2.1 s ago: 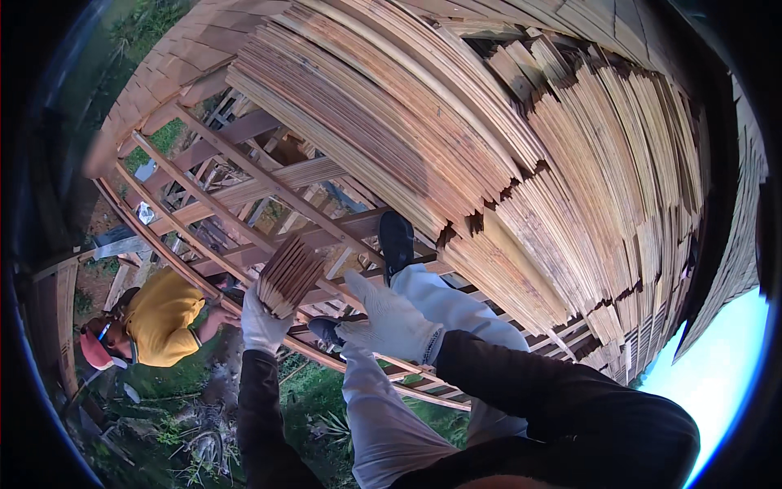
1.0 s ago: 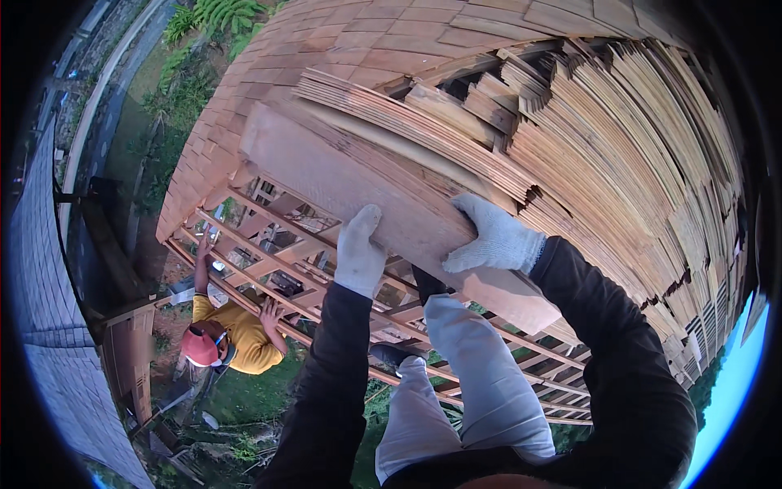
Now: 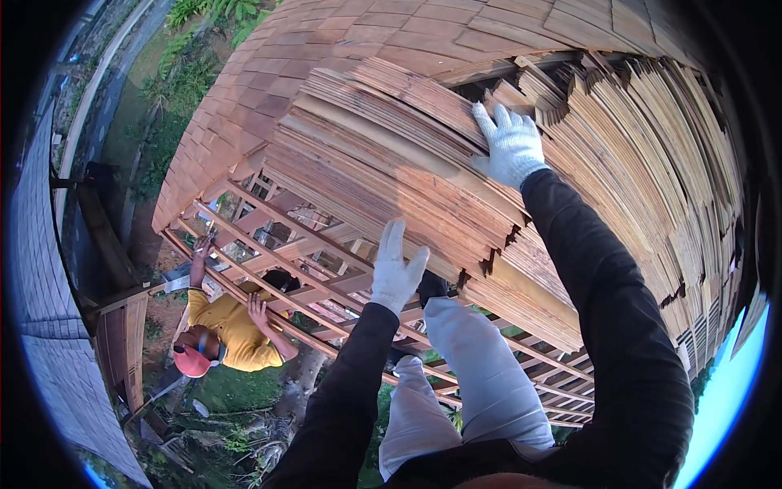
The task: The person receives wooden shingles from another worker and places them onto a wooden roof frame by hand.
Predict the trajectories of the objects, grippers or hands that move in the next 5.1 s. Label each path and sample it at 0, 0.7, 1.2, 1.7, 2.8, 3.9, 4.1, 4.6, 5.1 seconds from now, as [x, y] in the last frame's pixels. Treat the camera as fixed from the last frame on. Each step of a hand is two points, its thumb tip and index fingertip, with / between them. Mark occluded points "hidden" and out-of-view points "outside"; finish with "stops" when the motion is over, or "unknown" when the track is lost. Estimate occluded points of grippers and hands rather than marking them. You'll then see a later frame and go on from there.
bundle of wooden shingles: [455, 119] [498, 160] [524, 300] [584, 223] [580, 208] [571, 208] [573, 210] [567, 213] [560, 205]
left hand: [423, 253]/[398, 222] [355, 388]/[343, 379] [349, 372]/[346, 364] [338, 364]/[338, 363] [349, 358]/[348, 353] [348, 362]/[342, 355] [340, 362]/[340, 356] [353, 368]/[347, 361] [351, 377]/[347, 370]
right hand: [482, 157]/[482, 101] [506, 188]/[523, 149] [520, 352]/[538, 315] [602, 263]/[618, 227] [586, 233]/[616, 191] [575, 236]/[592, 202] [568, 243]/[591, 205] [553, 241]/[579, 197] [555, 239]/[580, 193]

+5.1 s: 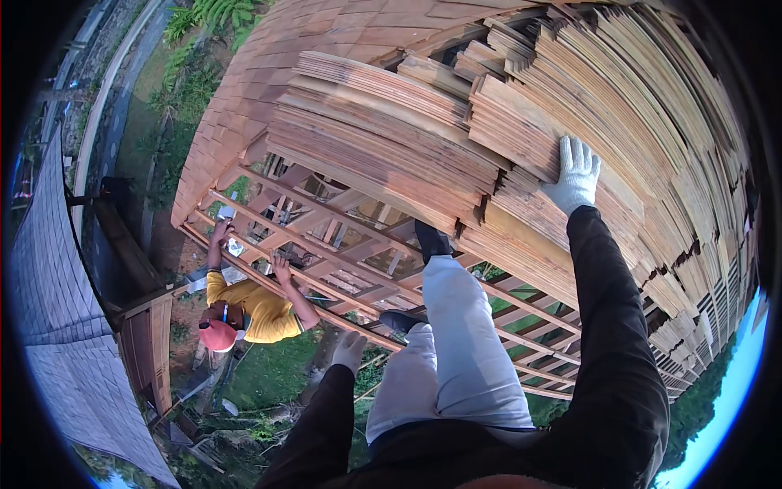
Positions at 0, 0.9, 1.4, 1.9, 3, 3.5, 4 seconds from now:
bundle of wooden shingles: [550, 149] [549, 102] [421, 76] [439, 79] [467, 91] [533, 114] [568, 151]
left hand: [362, 337]/[359, 332] [363, 326]/[360, 322] [370, 346]/[370, 344] [373, 344]/[372, 339] [371, 331]/[372, 328] [347, 336]/[346, 332] [345, 300]/[344, 293]
right hand: [550, 183]/[567, 135] [566, 147]/[575, 105] [446, 100]/[438, 49] [454, 81]/[467, 60] [487, 119]/[497, 81] [580, 151]/[579, 111] [590, 189]/[602, 160]

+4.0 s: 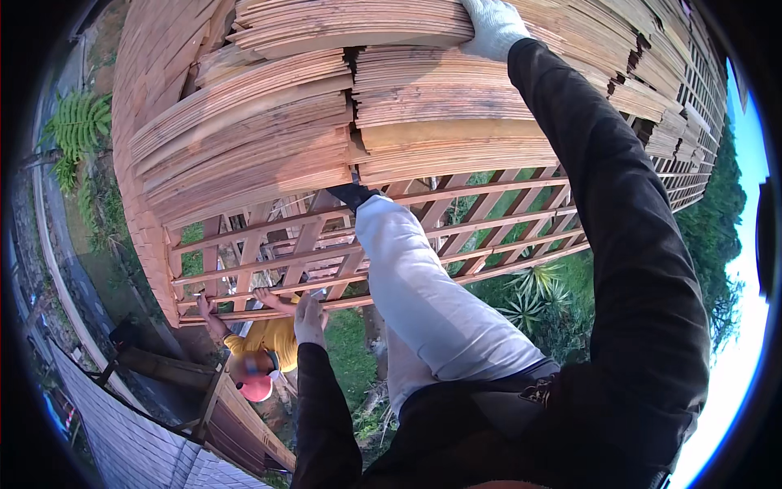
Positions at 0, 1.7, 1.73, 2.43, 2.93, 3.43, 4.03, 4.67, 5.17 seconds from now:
bundle of wooden shingles: [409, 20] [475, 24] [475, 27] [467, 32] [458, 34] [446, 31] [477, 22] stops
left hand: [312, 300]/[310, 292] [401, 45]/outside [403, 56]/outside [399, 70]/[404, 12] [407, 67]/[399, 9] [407, 66]/[395, 12] [394, 389]/[383, 388] [361, 384]/[361, 375] [336, 382]/[336, 372]
right hand: [463, 41]/[457, 2] [521, 46]/outside [519, 54]/[515, 5] [515, 67]/[508, 17] [508, 72]/[514, 21] [489, 71]/[488, 14] [528, 198]/[528, 190] [464, 256]/[466, 226] [394, 245]/[397, 197]

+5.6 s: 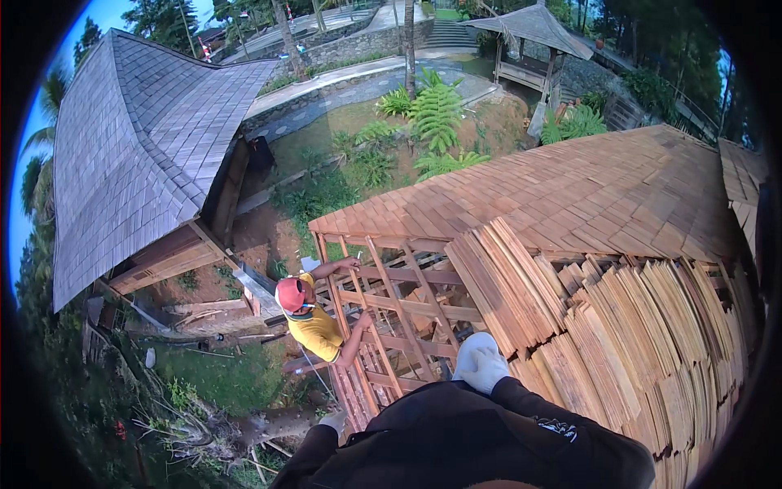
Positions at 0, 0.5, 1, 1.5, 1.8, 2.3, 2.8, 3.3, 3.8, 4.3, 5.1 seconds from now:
left hand: [349, 412]/[348, 417] [349, 408]/[352, 407] [361, 420]/[358, 414] [358, 414]/[359, 416] [364, 424]/[364, 424] [354, 423]/[352, 421] unknown
right hand: [463, 373]/[474, 353] [458, 370]/[467, 352] [465, 371]/[475, 355] [468, 367]/[476, 352] [474, 370]/[483, 355] [467, 373]/[475, 357] [475, 375]/[482, 366] [489, 384]/[496, 376] [492, 381]/[498, 376] [490, 382]/[496, 377] [483, 381]/[492, 373]

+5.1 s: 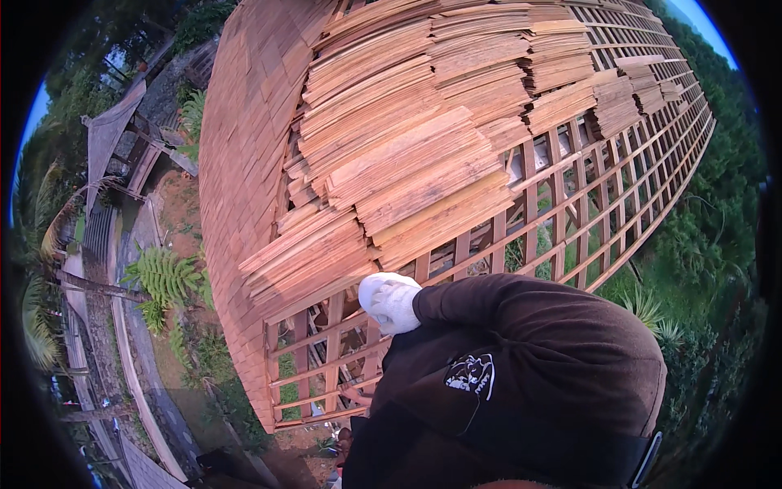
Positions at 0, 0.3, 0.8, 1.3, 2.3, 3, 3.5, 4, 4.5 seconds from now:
right hand: [386, 329]/[380, 315] [385, 332]/[379, 319] [385, 330]/[379, 318] [382, 326]/[377, 317] [376, 330]/[368, 321] [367, 329]/[359, 318] [367, 328]/[358, 318] [368, 322]/[360, 312] [366, 328]/[359, 319]

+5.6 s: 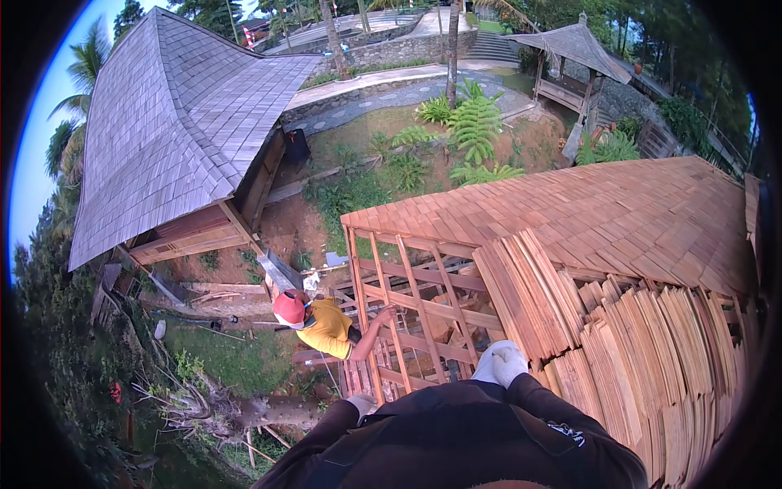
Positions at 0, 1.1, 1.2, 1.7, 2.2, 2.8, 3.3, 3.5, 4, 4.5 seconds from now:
left hand: [373, 409]/[379, 408] [373, 395]/[372, 400] [370, 393]/[370, 398] [370, 401]/[371, 401] [343, 310]/[349, 304] [177, 415]/[96, 260] unknown

